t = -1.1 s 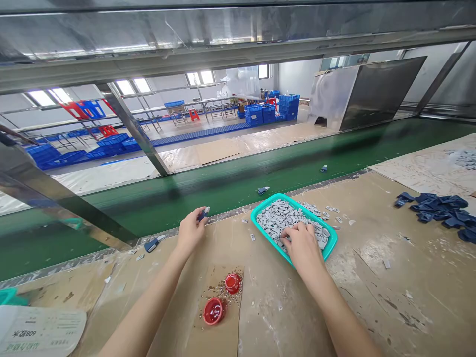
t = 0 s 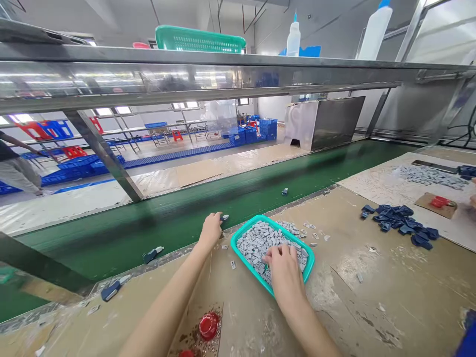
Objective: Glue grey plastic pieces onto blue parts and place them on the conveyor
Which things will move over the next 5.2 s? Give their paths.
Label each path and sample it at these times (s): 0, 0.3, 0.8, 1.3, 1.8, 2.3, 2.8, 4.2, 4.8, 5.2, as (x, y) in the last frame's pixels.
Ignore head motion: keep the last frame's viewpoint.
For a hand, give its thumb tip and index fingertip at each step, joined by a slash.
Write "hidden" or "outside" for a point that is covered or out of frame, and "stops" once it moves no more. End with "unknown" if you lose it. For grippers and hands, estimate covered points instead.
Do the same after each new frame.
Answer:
blue part with grey tip: (224, 219) (183, 259) outside outside outside outside outside (174, 240) stops
blue part with grey tip: (285, 191) (285, 191) (285, 191) (285, 191) (285, 191) (285, 191) (285, 191) (213, 220) (185, 277) outside
small grey plastic piece: hidden (254, 269) (254, 297) (212, 331) (205, 335) (204, 338) outside hidden hidden hidden
left hand: (226, 217)/(225, 212) (190, 255)/(197, 244) outside unknown
right hand: (268, 254)/(268, 259) (253, 268)/(253, 271) (255, 291)/(247, 295) (212, 328)/(216, 329) (202, 332)/(212, 336) (205, 331)/(213, 340) outside (266, 263)/(261, 262) (261, 254)/(257, 253) (206, 324)/(213, 326)

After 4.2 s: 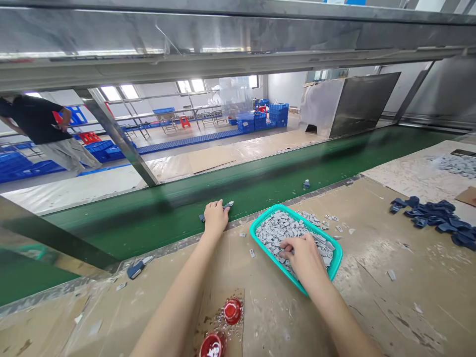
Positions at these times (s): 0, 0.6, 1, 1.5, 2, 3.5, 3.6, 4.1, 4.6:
blue part with grey tip: (228, 205) (206, 275) outside outside outside (219, 218) (226, 210) (147, 256) (147, 256)
blue part with grey tip: (306, 183) (306, 183) (306, 183) (306, 183) (306, 183) (306, 183) (306, 183) (231, 218) hidden
small grey plastic piece: hidden hidden (233, 311) (229, 320) (222, 356) hidden hidden hidden hidden
small grey plastic piece: hidden hidden hidden hidden hidden hidden hidden (242, 302) (233, 317)
left hand: (227, 208)/(223, 201) (217, 272)/(217, 258) outside outside outside (214, 224)/(217, 212) (224, 215)/(223, 207) (235, 214)/(234, 210) (161, 344)/(160, 316)
right hand: (286, 251)/(281, 250) (285, 243)/(279, 242) (232, 310)/(237, 311) (227, 318)/(235, 322) (221, 353)/(232, 356) (289, 249)/(288, 254) (290, 246)/(286, 248) (243, 300)/(244, 303) (231, 316)/(235, 325)

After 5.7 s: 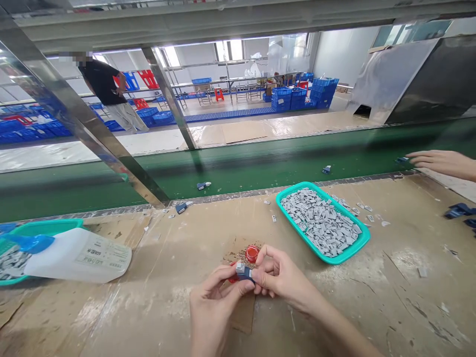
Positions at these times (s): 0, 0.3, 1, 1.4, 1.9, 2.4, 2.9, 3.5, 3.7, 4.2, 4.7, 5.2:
blue part with grey tip: (244, 272) (259, 258) (226, 250) (202, 258) (182, 267) (181, 256) (221, 175) (175, 186) stops
blue part with grey tip: (326, 170) (326, 170) (326, 170) (326, 170) (326, 170) (326, 170) (326, 170) (254, 155) (217, 187) (214, 286) (227, 285) (232, 253)
small grey plastic piece: (251, 274) (258, 270) (217, 265) (201, 271) (189, 279) (190, 266) hidden hidden hidden hidden hidden hidden
small grey plastic piece: hidden hidden hidden hidden (253, 249) (250, 251) (252, 250) (252, 247) (261, 239) (236, 286) (241, 288) (229, 269)
left hand: (251, 280)/(242, 271) (256, 271)/(247, 251) (219, 261)/(212, 246) (204, 268)/(198, 254) (190, 276)/(186, 260) (191, 264)/(189, 247) (227, 177)/(226, 171) (253, 171)/(252, 167) (222, 211)/(223, 202) (227, 288)/(216, 276) (239, 292)/(230, 288) (233, 270)/(228, 249)
right hand: (249, 271)/(258, 269) (263, 259)/(266, 250) (319, 227)/(316, 229) (296, 233)/(291, 237) (253, 247)/(258, 251) (249, 249)/(266, 251) (251, 247)/(265, 247) (251, 244)/(267, 244) (265, 238)/(282, 243) (241, 280)/(259, 273) (240, 284)/(255, 274) (300, 223)/(299, 222)

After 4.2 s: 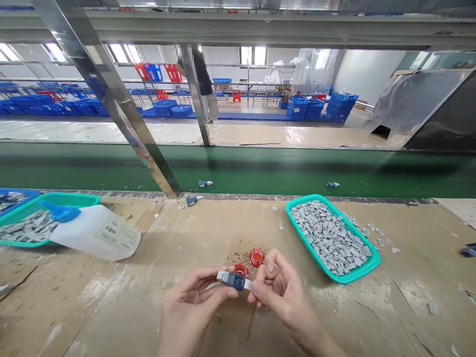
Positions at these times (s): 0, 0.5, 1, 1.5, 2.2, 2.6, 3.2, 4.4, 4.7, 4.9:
blue part with grey tip: (234, 281) (244, 281) (254, 251) (240, 248) (252, 182) (200, 182) stops
blue part with grey tip: (332, 184) (332, 184) (332, 184) (332, 184) (332, 184) (332, 184) (277, 170) (229, 263) (231, 268) (241, 268)
small grey plastic piece: (248, 285) (250, 288) (239, 267) (224, 263) hidden hidden hidden hidden hidden hidden
small grey plastic piece: hidden hidden hidden hidden hidden (267, 246) (260, 248) (263, 252) (265, 251) (257, 265)
left hand: (237, 286)/(228, 272) (248, 292)/(240, 287) (244, 269)/(238, 248) (229, 264)/(226, 246) (237, 191)/(240, 182) (272, 176)/(273, 167) (278, 180)/(279, 178) (220, 267)/(223, 249) (234, 272)/(230, 255) (245, 277)/(236, 261)
right hand: (254, 280)/(269, 276) (251, 284)/(263, 277) (311, 234)/(310, 232) (320, 235)/(316, 234) (301, 232)/(294, 230) (269, 243)/(269, 249) (259, 245)/(262, 253) (265, 250)/(267, 257) (268, 250)/(268, 258) (261, 262)/(262, 270)

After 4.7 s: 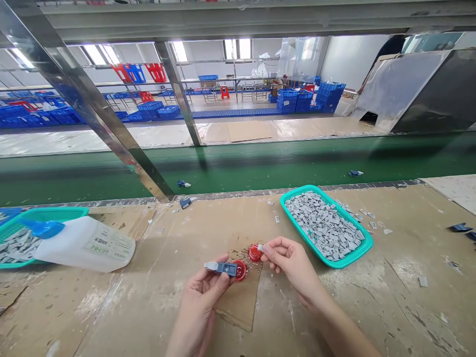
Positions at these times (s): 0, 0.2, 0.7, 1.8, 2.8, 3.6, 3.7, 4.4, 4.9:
blue part with grey tip: (222, 268) (233, 265) (247, 263) (228, 213) (161, 266) (169, 239) (171, 236) (179, 230) (217, 216)
small grey plastic piece: (260, 247) (253, 261) (251, 272) (210, 238) (199, 245) (206, 245) (207, 244) (210, 245) hidden
small grey plastic piece: hidden hidden hidden hidden (258, 251) (253, 251) (253, 250) (255, 249) (265, 242)
left hand: (230, 271)/(226, 254) (242, 274)/(232, 260) (251, 277)/(246, 264) (215, 233)/(203, 216) (198, 246)/(193, 226) (204, 245)/(200, 231) (205, 245)/(201, 230) (209, 244)/(206, 231) (224, 223)/(222, 210)
right hand: (264, 245)/(265, 253) (257, 258)/(259, 266) (252, 268)/(258, 273) (309, 225)/(299, 224) (260, 249)/(260, 250) (251, 249)/(257, 253) (252, 248)/(258, 253) (255, 246)/(259, 252) (269, 240)/(269, 245)

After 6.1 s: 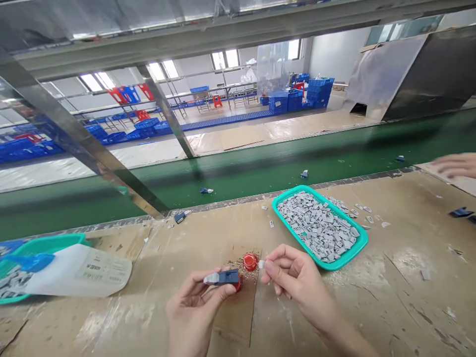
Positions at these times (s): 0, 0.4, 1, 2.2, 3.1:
blue part with grey tip: (223, 278) (238, 284) (236, 233) (220, 189) (220, 189)
blue part with grey tip: (304, 174) (304, 174) (304, 174) (263, 177) (178, 299)
small grey plastic piece: (261, 264) (250, 280) (238, 240) hidden hidden
left hand: (231, 280)/(219, 274) (247, 288)/(237, 278) (236, 243)/(224, 216) (265, 180)/(264, 175) (200, 298)/(192, 289)
right hand: (264, 260)/(267, 267) (252, 278)/(256, 282) (298, 229)/(294, 227) (310, 220)/(312, 224) (244, 258)/(251, 262)

